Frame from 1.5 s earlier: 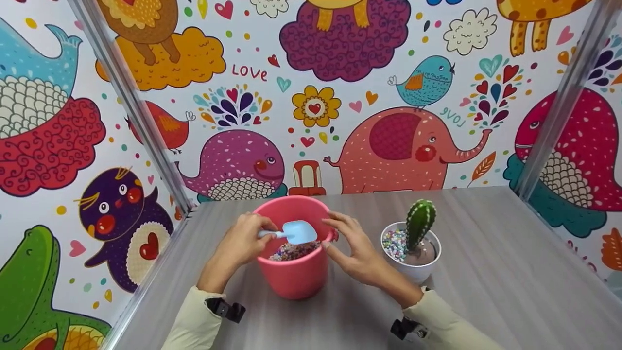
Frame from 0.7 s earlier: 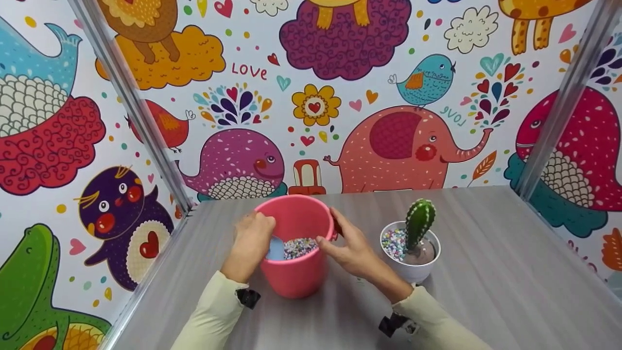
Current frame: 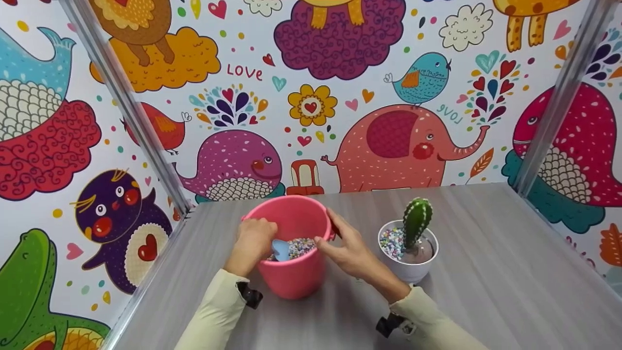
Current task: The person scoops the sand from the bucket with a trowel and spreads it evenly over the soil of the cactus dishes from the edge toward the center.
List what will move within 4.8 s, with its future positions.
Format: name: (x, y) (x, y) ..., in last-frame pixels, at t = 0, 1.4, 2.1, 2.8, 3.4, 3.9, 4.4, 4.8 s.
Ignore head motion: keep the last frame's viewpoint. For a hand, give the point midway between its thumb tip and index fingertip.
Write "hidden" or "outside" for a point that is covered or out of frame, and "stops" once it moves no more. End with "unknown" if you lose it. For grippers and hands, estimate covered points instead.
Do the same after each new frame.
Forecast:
light blue plastic trowel: (279, 249) (294, 245) (296, 236) (293, 233) (292, 230) (294, 226) (307, 226) (326, 228)
left hand: (268, 247) (281, 250) (279, 246) (274, 245) (273, 243) (275, 241) (286, 239) (305, 241)
right hand: (320, 227) (320, 227) (321, 227) (322, 230) (333, 245) (349, 262) (389, 260) (422, 251)

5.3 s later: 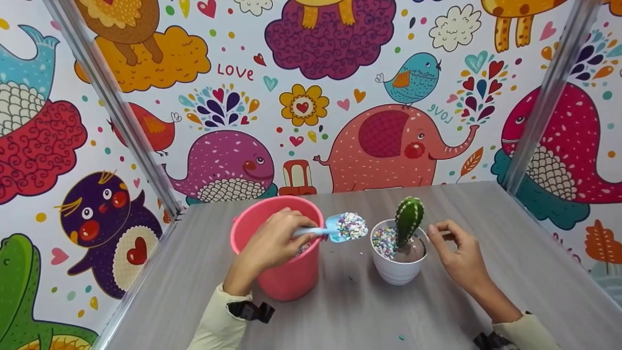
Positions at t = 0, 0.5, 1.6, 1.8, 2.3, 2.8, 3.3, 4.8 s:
light blue plastic trowel: (336, 228) (351, 234) (360, 240) (361, 240) (366, 242) (355, 237) (354, 232) (364, 249)
left hand: (317, 241) (330, 242) (344, 245) (345, 245) (349, 246) (340, 242) (340, 238) (347, 250)
right hand: (428, 236) (412, 244) (404, 250) stops

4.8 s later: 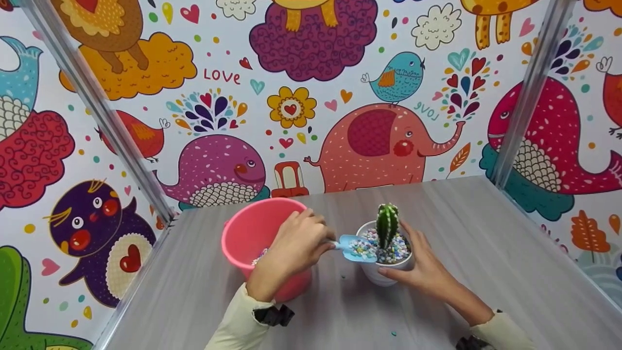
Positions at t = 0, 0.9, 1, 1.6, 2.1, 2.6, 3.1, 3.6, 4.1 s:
light blue plastic trowel: (353, 248) (352, 240) (349, 237) (348, 227) (348, 225) (343, 224) (319, 214) (290, 213) (276, 225)
left hand: (337, 250) (336, 241) (334, 239) (329, 229) (331, 229) (323, 231) (297, 228) (268, 230) (253, 239)

